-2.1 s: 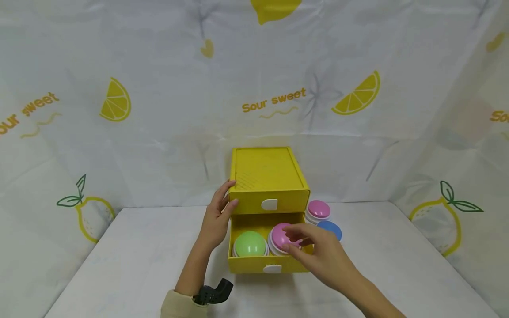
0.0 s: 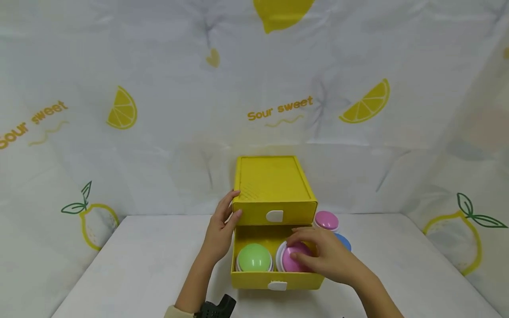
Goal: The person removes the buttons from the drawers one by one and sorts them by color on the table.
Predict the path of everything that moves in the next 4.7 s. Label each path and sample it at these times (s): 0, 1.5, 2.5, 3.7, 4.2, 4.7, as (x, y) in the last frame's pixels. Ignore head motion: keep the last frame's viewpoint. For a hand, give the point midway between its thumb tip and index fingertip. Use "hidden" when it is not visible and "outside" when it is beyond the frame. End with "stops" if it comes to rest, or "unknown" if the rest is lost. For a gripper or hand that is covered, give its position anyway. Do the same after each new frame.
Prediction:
pink button with white base: (294, 257) (303, 251) (361, 226) (369, 243) stops
right hand: (295, 253) (302, 248) (377, 217) (377, 238) (377, 242) (378, 245)

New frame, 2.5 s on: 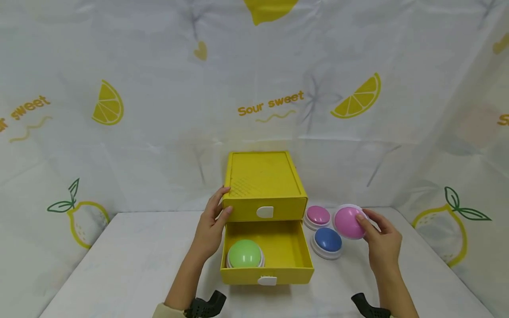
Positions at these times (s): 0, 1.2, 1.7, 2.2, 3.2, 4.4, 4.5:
pink button with white base: (350, 222) (358, 238) (359, 241) (357, 238) (347, 218) stops
right hand: (366, 212) (367, 232) (367, 236) (368, 239) (355, 218) (264, 232) (260, 234)

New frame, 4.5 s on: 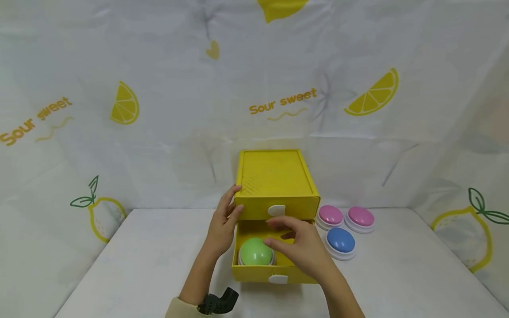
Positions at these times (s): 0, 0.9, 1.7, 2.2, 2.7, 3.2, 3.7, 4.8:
green button with white base: (256, 253) (256, 252) (254, 250) (261, 244) (322, 239) (357, 263) (347, 276) (349, 276)
right hand: (272, 233) (258, 246) (254, 247) (266, 238) (335, 230) (369, 250) (357, 261) (366, 265)

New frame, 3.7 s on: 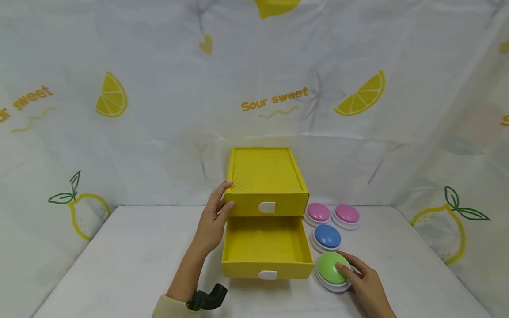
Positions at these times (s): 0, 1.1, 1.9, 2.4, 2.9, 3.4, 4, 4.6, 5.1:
yellow drawer with white handle: (267, 269) (267, 269) (267, 269) (267, 269) (267, 269) (266, 268) (264, 240) (261, 226) (264, 226)
right hand: (344, 256) (351, 260) (338, 266) (333, 263) (284, 279) (276, 273) (275, 244) (274, 229) (270, 244)

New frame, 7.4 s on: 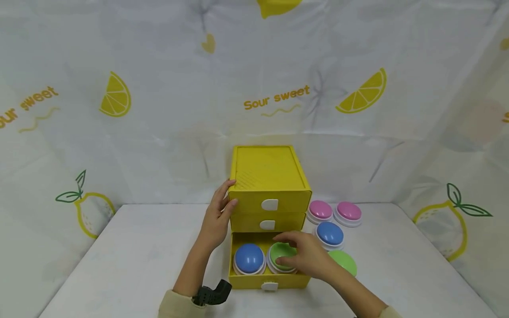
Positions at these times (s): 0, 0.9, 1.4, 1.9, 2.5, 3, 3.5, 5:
green button with white base: (282, 257) (282, 262) (283, 261) (284, 261) (297, 248) (355, 240) (378, 254) (376, 270)
right hand: (281, 254) (282, 255) (283, 259) (284, 260) (300, 241) (364, 230) (385, 241) (390, 247)

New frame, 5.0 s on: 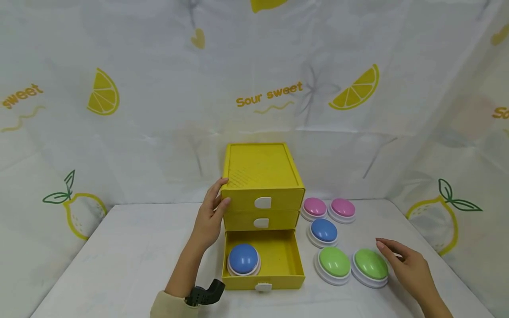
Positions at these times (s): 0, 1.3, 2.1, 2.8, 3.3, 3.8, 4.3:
blue button with white base: (243, 260) (243, 260) (242, 263) (254, 256) (293, 239) (323, 228) (352, 216)
right hand: (384, 243) (250, 254) (244, 261) (253, 250) (296, 232) (329, 220) (360, 208)

